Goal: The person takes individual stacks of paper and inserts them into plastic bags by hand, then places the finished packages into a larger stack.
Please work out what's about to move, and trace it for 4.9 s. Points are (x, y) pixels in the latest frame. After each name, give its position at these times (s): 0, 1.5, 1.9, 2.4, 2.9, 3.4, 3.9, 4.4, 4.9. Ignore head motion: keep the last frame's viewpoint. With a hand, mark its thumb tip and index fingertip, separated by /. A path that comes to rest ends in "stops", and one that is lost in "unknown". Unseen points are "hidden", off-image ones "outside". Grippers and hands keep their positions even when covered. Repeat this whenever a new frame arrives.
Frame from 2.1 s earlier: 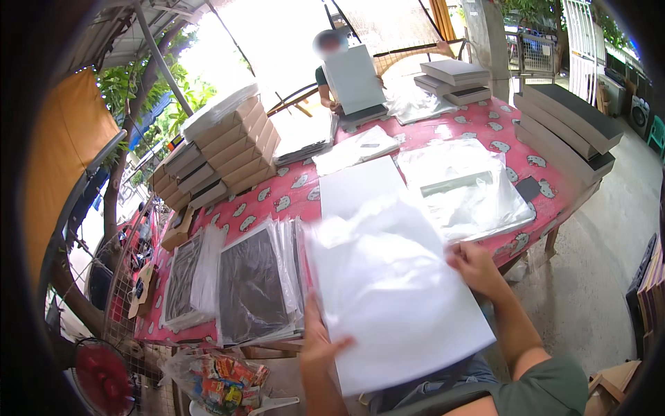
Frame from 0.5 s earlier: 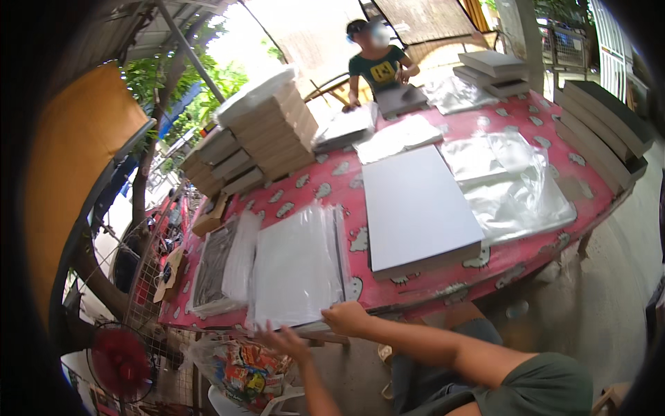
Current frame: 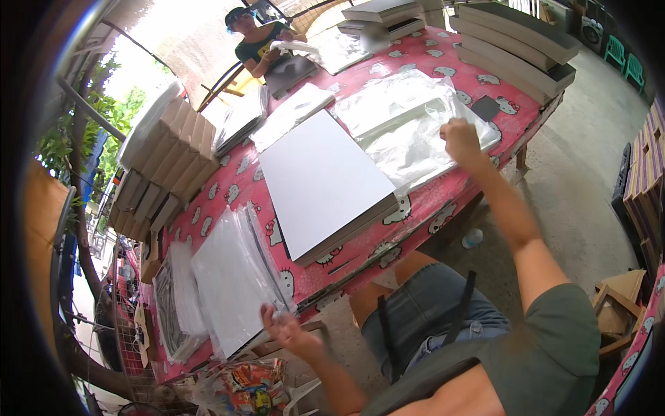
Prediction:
black and white paper board: (323, 181) (323, 181) (323, 181) (323, 181) (323, 181) (323, 181) (353, 230) (230, 133) (278, 161)
clear plastic bag: (428, 133) (402, 320) (406, 302) (379, 305) (376, 307) (351, 244) (386, 301) (232, 145) (265, 143)
left hand: (288, 313)/(269, 306) (362, 307)/(372, 302) (307, 351)/(325, 334) (279, 336)/(299, 312) (285, 336)/(301, 319) (285, 276)/(287, 271) (322, 327)/(316, 325) (168, 232)/(171, 218) (248, 200)/(231, 198)
right hand: (448, 140)/(443, 136) (421, 327)/(415, 324) (448, 278)/(436, 288) (459, 266)/(436, 269) (446, 277)/(432, 284) (398, 205)/(395, 196) (441, 265)/(443, 264) (311, 67)/(324, 67) (323, 134)/(330, 113)

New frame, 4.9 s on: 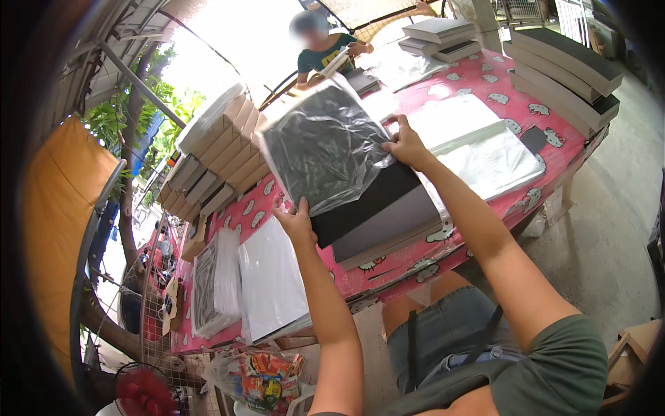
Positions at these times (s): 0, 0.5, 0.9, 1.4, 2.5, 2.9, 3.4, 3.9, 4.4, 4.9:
black and white paper board: (338, 166) (408, 283) (317, 266) (272, 271) (276, 274) stops
clear plastic bag: (327, 148) (406, 276) (319, 262) (273, 271) stops
clear plastic bag: hidden hidden hidden hidden (412, 265) (397, 266) (370, 302) (403, 300) (402, 309) (420, 322)
left hand: (304, 199)/(288, 194) (368, 371)/(360, 362) (280, 344)/(283, 339) (275, 313)/(268, 308) (378, 260)/(382, 257) (332, 266)/(344, 259) (316, 303)/(313, 301) (387, 304)/(383, 294) (369, 298)/(373, 293) (393, 324)/(399, 323)
right hand: (383, 147)/(391, 127) (494, 332)/(484, 322) (402, 315)/(388, 298) (312, 321)/(314, 311) (418, 236)/(422, 229) (428, 196)/(424, 190) (515, 160)/(528, 139) (404, 288)/(407, 282) (405, 293)/(410, 288) (407, 297)/(412, 295)

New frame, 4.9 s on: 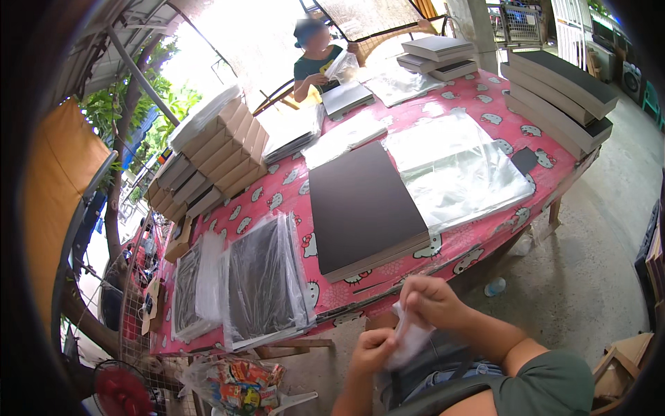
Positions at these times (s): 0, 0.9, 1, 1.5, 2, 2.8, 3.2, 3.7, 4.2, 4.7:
black and white paper board: (364, 208) (364, 208) (364, 208) (364, 208) (372, 222) (313, 147) (336, 208) (405, 294) (285, 284) (253, 285)
clear plastic bag: (408, 335) (388, 361) (375, 355) (387, 281) (388, 279) (302, 131) (320, 170) (399, 284) (290, 283) (253, 286)
left hand: (381, 336)/(387, 335) (307, 368)/(317, 362) (282, 363)/(292, 358) (304, 292)/(312, 287) (334, 294)/(330, 295) (292, 213)/(295, 217) (282, 231)/(260, 219) (354, 369)/(344, 357) (252, 368)/(252, 363) (263, 334)/(259, 329)
right hand: (396, 309)/(401, 308) (430, 338)/(420, 334) (447, 337)/(433, 335) (434, 255)/(435, 246) (441, 251)/(441, 247) (384, 154)/(392, 150) (389, 174)/(392, 163) (494, 325)/(481, 304) (387, 344)/(373, 326) (293, 340)/(287, 320)

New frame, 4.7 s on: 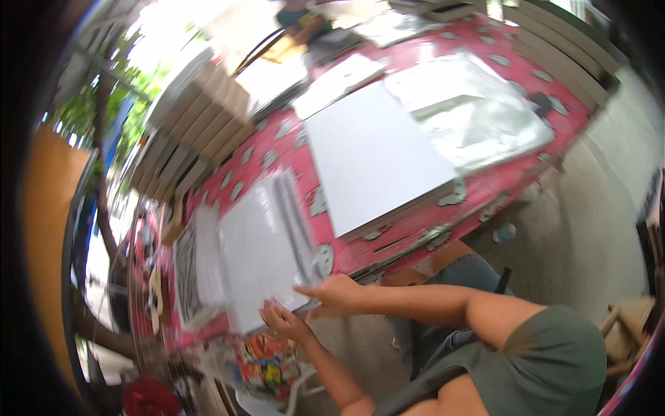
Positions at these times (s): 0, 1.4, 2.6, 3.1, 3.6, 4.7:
black and white paper board: (374, 156) (374, 156) (374, 156) (374, 156) (374, 156) (423, 204)
clear plastic bag: hidden (505, 256) (426, 321) (423, 330) (416, 295) (452, 283)
left hand: (276, 307)/(271, 300) (436, 253)/(436, 249) (330, 315)/(350, 306) (328, 337)/(349, 332) (315, 307)/(342, 286) (370, 310)/(363, 306)
right hand: (313, 312)/(303, 289) (493, 247)/(496, 241) (495, 310)/(484, 299) (483, 294)/(468, 284) (487, 289)/(473, 284) (501, 242)/(492, 234)

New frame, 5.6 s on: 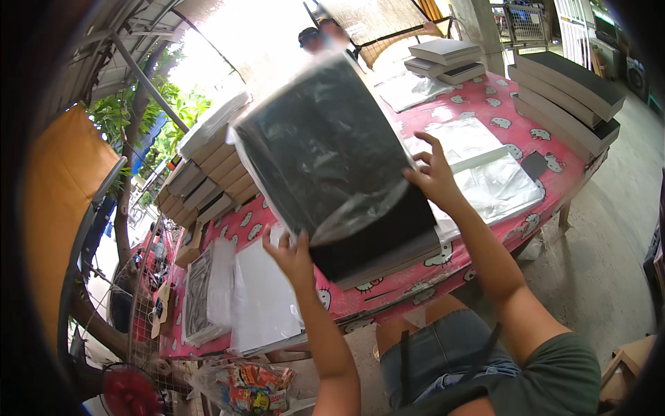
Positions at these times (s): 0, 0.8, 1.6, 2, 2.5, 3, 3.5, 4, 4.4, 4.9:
black and white paper board: (338, 177) (419, 310) (261, 287) (274, 289) stops
clear plastic bag: (324, 151) (419, 306) (261, 287) (274, 289) stops
clear plastic bag: hidden hidden hidden hidden hidden (458, 182) (370, 225) (371, 279) (411, 306) (412, 329)
left hand: (305, 235)/(286, 227) (361, 393)/(352, 391) (224, 345)/(216, 341) (269, 336)/(262, 329) (384, 278)/(367, 260) (441, 200)/(437, 201) (287, 255)/(300, 238) (348, 291)/(348, 273) (347, 318)/(345, 313) (336, 331)/(364, 333)
right hand: (407, 176)/(415, 147) (506, 350)/(498, 331) (297, 330)/(291, 320) (418, 236)/(417, 226) (475, 175)/(474, 175) (473, 183)/(477, 180) (603, 145)/(600, 136) (391, 269)/(375, 235) (390, 304)/(391, 301) (410, 313)/(410, 306)

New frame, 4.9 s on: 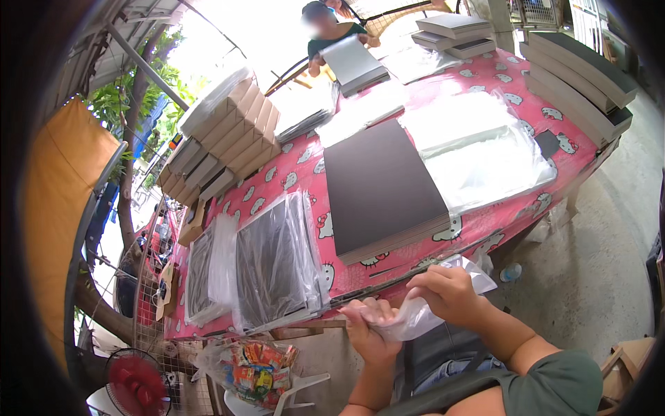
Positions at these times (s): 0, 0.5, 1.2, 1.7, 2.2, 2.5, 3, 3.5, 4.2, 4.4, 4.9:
black and white paper board: (380, 187) (380, 187) (380, 187) (380, 187) (378, 181) (396, 234) (301, 116) (329, 135) (305, 129) stops
clear plastic bag: (416, 310) (393, 322) (420, 331) (393, 298) (392, 242) (415, 311) (301, 128) (319, 118) (299, 117) (304, 115) (310, 123)
left hand: (336, 311)/(365, 313) (354, 321)/(363, 323) (324, 319)/(342, 317) (305, 296)/(328, 290) (333, 259)/(334, 260) (336, 323)/(337, 318) (250, 184)/(251, 173) (268, 172)/(270, 178) (235, 171)/(230, 172) (209, 146)/(210, 145) (271, 183)/(262, 182)
right hand: (414, 292)/(413, 285) (446, 326)/(438, 322) (455, 321)/(444, 318) (464, 254)/(458, 250) (449, 217)/(449, 212) (475, 279)/(470, 266) (392, 81)/(390, 79) (389, 102)/(393, 82) (352, 93)/(359, 69) (326, 56)/(342, 51) (373, 113)/(378, 97)

